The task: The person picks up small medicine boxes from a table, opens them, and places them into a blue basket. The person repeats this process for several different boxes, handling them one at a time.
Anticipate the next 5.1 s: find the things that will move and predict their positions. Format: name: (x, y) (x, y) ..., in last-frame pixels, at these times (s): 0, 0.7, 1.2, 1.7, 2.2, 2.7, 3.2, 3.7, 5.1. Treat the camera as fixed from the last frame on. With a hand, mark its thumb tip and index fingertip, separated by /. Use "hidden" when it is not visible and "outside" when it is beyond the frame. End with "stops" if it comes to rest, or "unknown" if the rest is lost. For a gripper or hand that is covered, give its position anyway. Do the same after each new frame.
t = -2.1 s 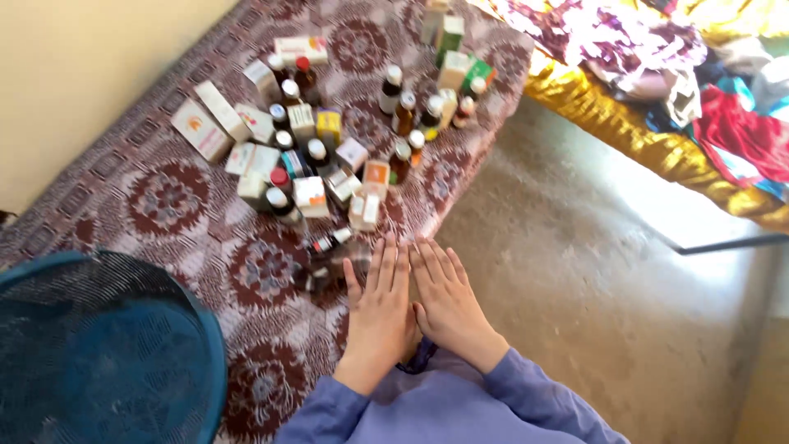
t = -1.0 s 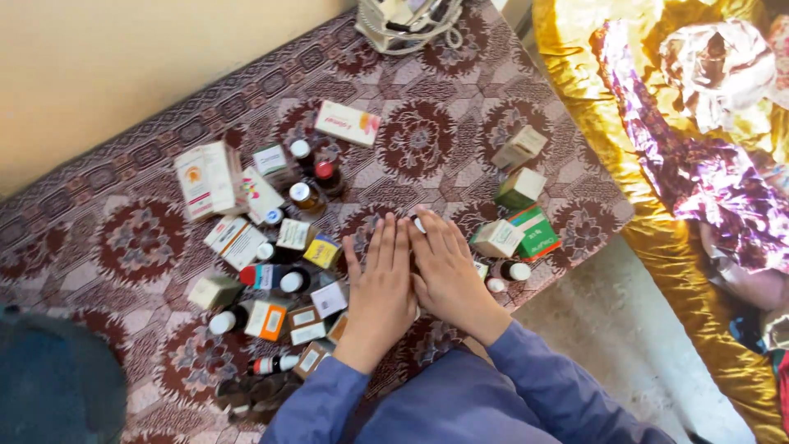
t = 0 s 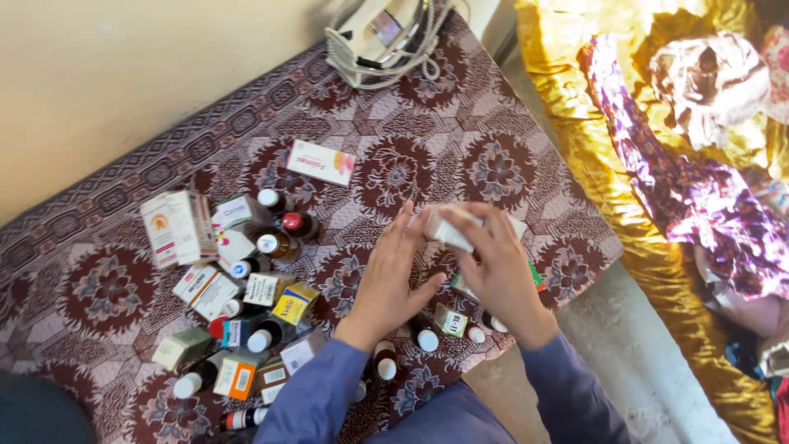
white medicine box with red and blue stripe: (452, 229) (215, 437) outside outside outside outside outside (198, 443) (202, 440)
dark brown wiping cloth: outside outside outside outside (231, 435) outside outside outside outside
left hand: (442, 278)/(422, 209) (246, 443)/(176, 413) outside outside outside/(169, 436) outside/(165, 430) outside/(159, 438) outside/(173, 425) outside/(170, 426)
right hand: (457, 249)/(446, 209) outside/(195, 441) outside outside outside/(228, 431) outside outside outside outside

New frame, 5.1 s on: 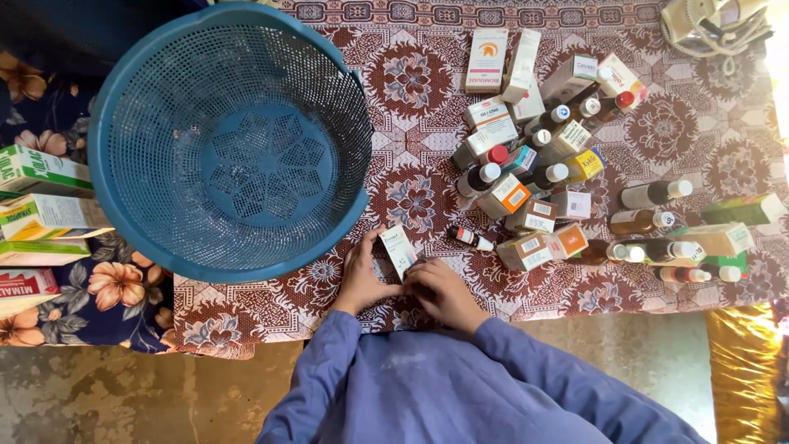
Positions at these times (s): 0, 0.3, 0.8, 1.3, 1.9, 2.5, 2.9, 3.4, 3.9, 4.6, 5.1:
dark brown wiping cloth: (420, 290) (401, 250) (423, 284) (424, 281) (420, 284) (406, 253) (426, 283) (422, 283) (427, 271) (411, 269) (394, 249)
right hand: (414, 294)/(406, 283) (398, 257)/(393, 242) (419, 291)/(414, 268) (420, 286)/(414, 273) (415, 292)/(408, 281) (405, 262)/(399, 241) (421, 290)/(414, 278) (418, 293)/(411, 283) (422, 279)/(413, 266) (407, 282)/(402, 267) (394, 253)/(387, 242)

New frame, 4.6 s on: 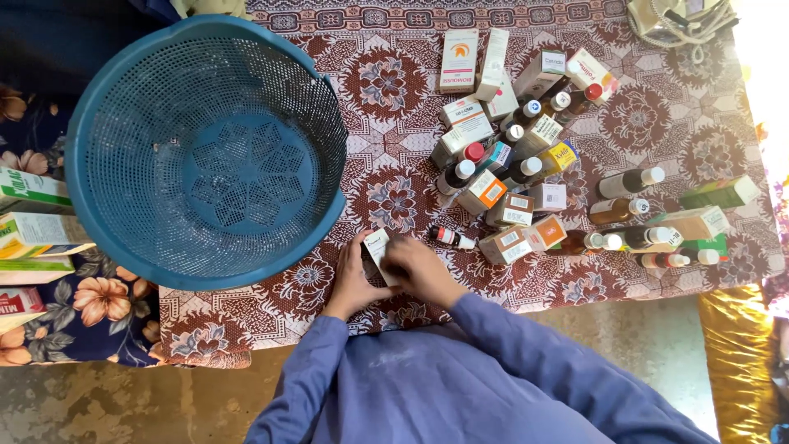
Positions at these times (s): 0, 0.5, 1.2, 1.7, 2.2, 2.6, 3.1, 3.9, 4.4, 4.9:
dark brown wiping cloth: (394, 266) (378, 247) (378, 247) (374, 248) (391, 277) (393, 279) (377, 247) (393, 260) (418, 282) (382, 262)
right hand: (392, 279)/(385, 265) (378, 252)/(370, 241) (379, 253)/(370, 241) (377, 251)/(365, 238) (389, 284)/(382, 273) (392, 291)/(384, 276) (379, 253)/(370, 243) (396, 270)/(387, 254) (419, 287)/(408, 274) (384, 270)/(376, 251)

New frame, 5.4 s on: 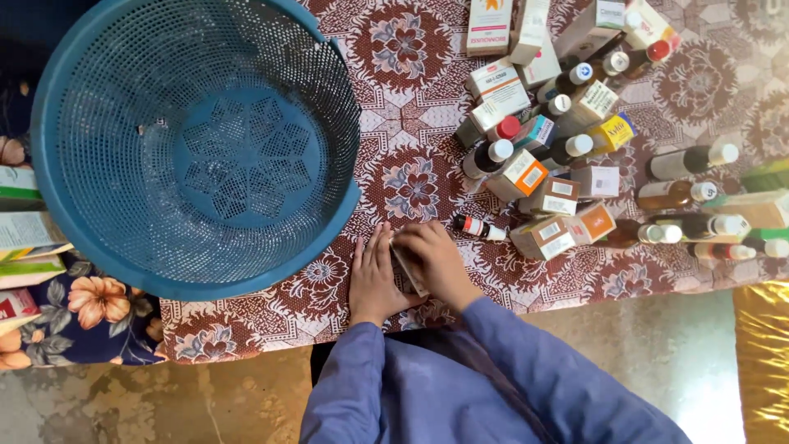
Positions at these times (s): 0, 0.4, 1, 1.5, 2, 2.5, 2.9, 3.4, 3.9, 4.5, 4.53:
dark brown wiping cloth: (408, 254) (446, 265) (433, 257) (411, 254) (420, 264) (441, 262) (412, 253) (422, 266) (435, 259) (432, 269) (435, 263)
right hand: (408, 258)/(398, 238) (432, 311)/(419, 291) (424, 288)/(410, 272) (410, 261)/(397, 244) (415, 267)/(402, 253) (435, 302)/(420, 286) (412, 258)/(397, 243) (417, 269)/(403, 256) (437, 297)/(419, 282) stops

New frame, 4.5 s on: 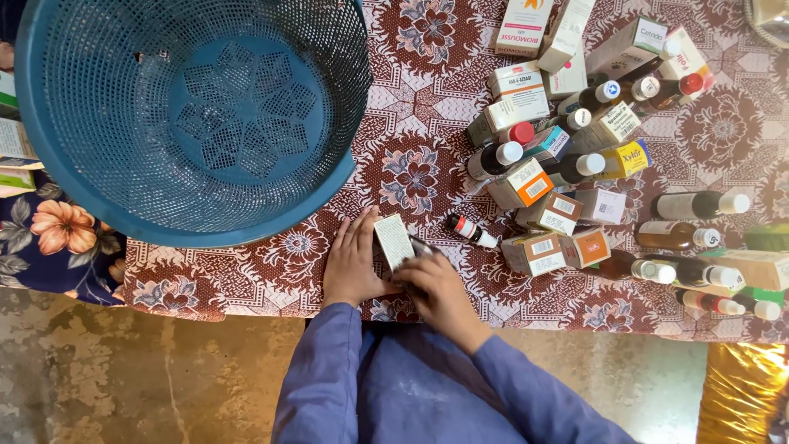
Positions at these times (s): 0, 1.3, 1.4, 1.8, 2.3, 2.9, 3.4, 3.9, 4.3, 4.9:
white medicine box with red and blue stripe: (394, 243) (394, 245) (397, 251) (399, 262) (410, 286) (413, 277) (410, 257) (401, 263) (403, 257) (397, 261)
dark brown wiping cloth: (420, 259) (412, 259) (428, 266) (456, 271) (439, 317) (423, 300) (450, 263) (436, 246) (398, 289) (426, 264)
left hand: (404, 285)/(374, 209) (407, 293)/(375, 212) (407, 284)/(374, 212) (414, 286)/(391, 249) (425, 297)/(412, 263) (427, 298)/(423, 260) (417, 283)/(395, 254) (407, 303)/(379, 259) (391, 295)/(381, 266) (395, 291)/(378, 265)
right hand: (413, 290)/(395, 274) (402, 280)/(392, 265) (417, 307)/(405, 293) (454, 276)/(450, 251) (441, 327)/(427, 306) (430, 305)/(420, 288) (439, 270)/(441, 250) (427, 250)/(426, 234) (402, 296)/(389, 280) (418, 266)/(415, 252)

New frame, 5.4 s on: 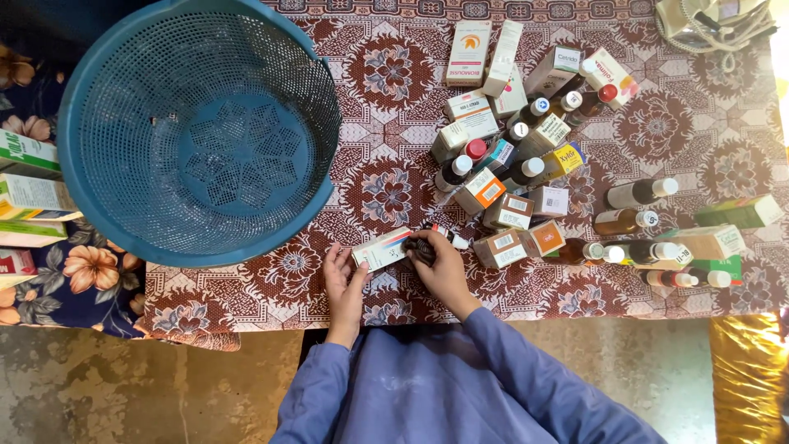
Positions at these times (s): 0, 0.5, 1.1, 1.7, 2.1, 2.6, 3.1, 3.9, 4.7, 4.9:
white medicine box with red and blue stripe: (382, 250) (381, 252) (383, 259) (387, 262) (387, 259) (388, 262) stops
dark brown wiping cloth: (419, 250) (425, 251) (424, 264) (409, 262) (397, 255) (415, 243) (418, 236) (404, 271) (404, 266) (411, 260)
left hand: (364, 265)/(340, 245) (371, 270)/(354, 251) (378, 279)/(354, 260) (387, 285)/(370, 271) (383, 288)/(368, 273) (389, 289)/(369, 273) (389, 290)/(371, 273) (399, 304)/(387, 276) (384, 299)/(368, 270) (383, 298)/(367, 267)
right hand: (407, 254)/(414, 237) (413, 256)/(415, 240) (421, 270)/(418, 249) (401, 269)/(396, 256) (383, 290)/(375, 274) (386, 284)/(382, 274) (403, 270)/(393, 256) (408, 279)/(397, 261) (404, 275)/(395, 264) (410, 266)/(402, 254)

